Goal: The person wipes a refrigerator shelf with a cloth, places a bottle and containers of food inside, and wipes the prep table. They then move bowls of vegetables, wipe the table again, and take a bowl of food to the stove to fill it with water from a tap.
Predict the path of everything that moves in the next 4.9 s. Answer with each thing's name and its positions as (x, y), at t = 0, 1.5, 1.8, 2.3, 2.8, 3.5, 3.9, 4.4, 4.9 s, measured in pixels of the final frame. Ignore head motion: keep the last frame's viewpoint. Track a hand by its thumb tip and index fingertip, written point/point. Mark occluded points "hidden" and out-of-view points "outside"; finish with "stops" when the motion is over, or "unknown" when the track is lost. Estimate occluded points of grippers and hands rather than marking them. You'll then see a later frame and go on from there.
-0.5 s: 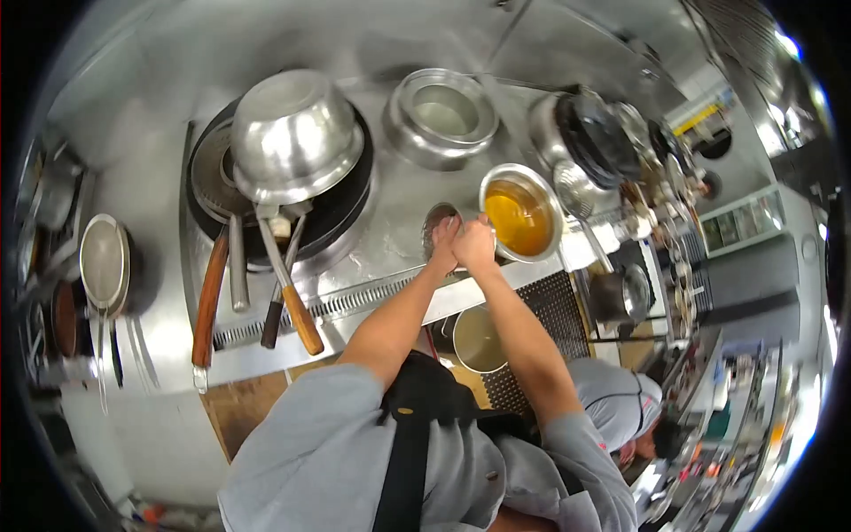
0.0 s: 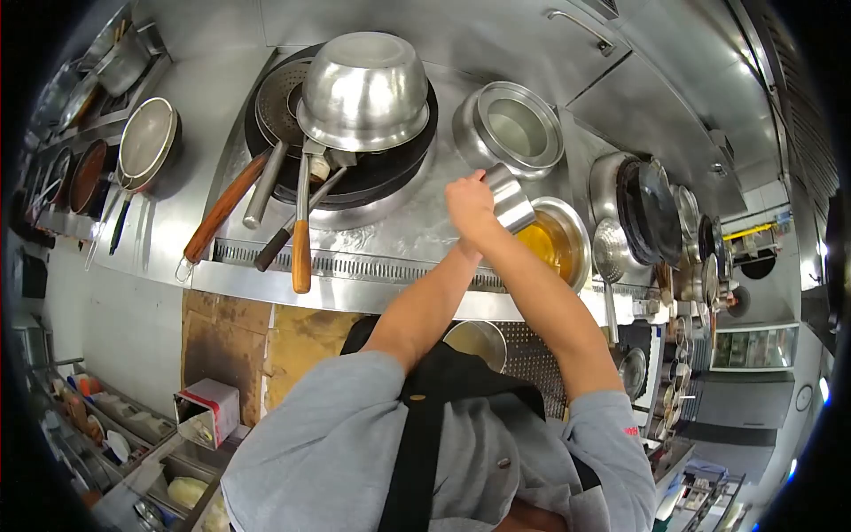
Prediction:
small steel pot of white vegetable chunks: (504, 198) (564, 75) (564, 74) (566, 91) (567, 79) (589, 94) (596, 98) (597, 98) (584, 96)
metal swivel tap spout: (578, 27) (603, 34) (606, 38) (592, 39) (602, 48) (615, 60) (615, 60) (612, 58) (607, 59)
left hand: (495, 224)/(487, 196) (581, 48)/(580, 50) (585, 54)/(584, 55) (577, 72)/(575, 66) (572, 48)/(577, 40) (593, 67)/(592, 61) (597, 74)/(595, 76) (599, 67)/(593, 70) (600, 72)/(592, 68)
right hand: (459, 196)/(460, 193) (583, 74)/(580, 73) (583, 72)/(583, 73) (586, 83)/(582, 83) (590, 81)/(584, 79) (605, 98)/(599, 97) (612, 103)/(607, 100) (616, 100)/(609, 98) (595, 101)/(599, 103)

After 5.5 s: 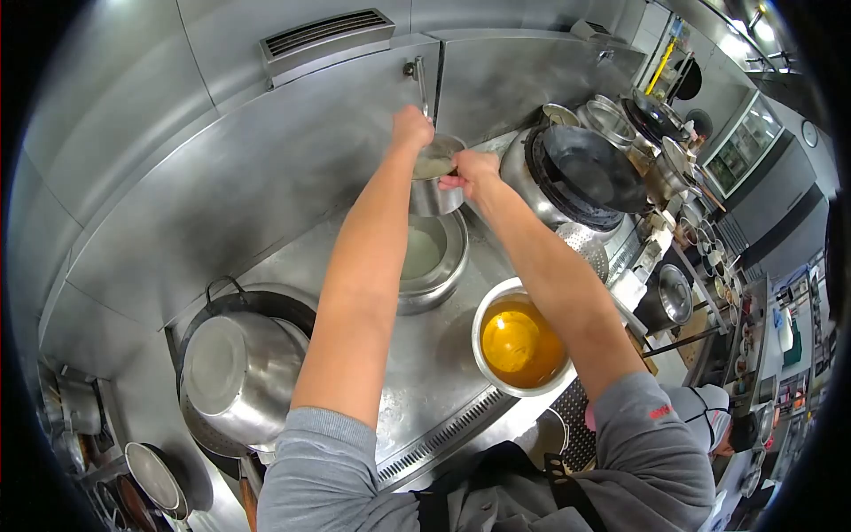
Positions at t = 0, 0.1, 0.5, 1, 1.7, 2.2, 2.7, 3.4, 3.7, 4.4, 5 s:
small steel pot of white vegetable chunks: (436, 176) (435, 176) (436, 175) (424, 222) (435, 341) (439, 403) (407, 531) outside hidden hidden hidden
metal swivel tap spout: (423, 88) (423, 88) (420, 85) (388, 81) (372, 84) (372, 84) (372, 84) hidden hidden hidden hidden
left hand: (431, 116)/(422, 121) (429, 113)/(420, 119) (429, 115)/(420, 116) (359, 101)/(361, 96) (384, 334)/(380, 329) outside outside outside unknown
right hand: (453, 155)/(452, 156) (453, 155)/(452, 156) (452, 160)/(451, 160) (462, 220)/(462, 220) (461, 339)/(468, 350) (462, 396)/(463, 393) (433, 525)/(433, 522) outside unknown

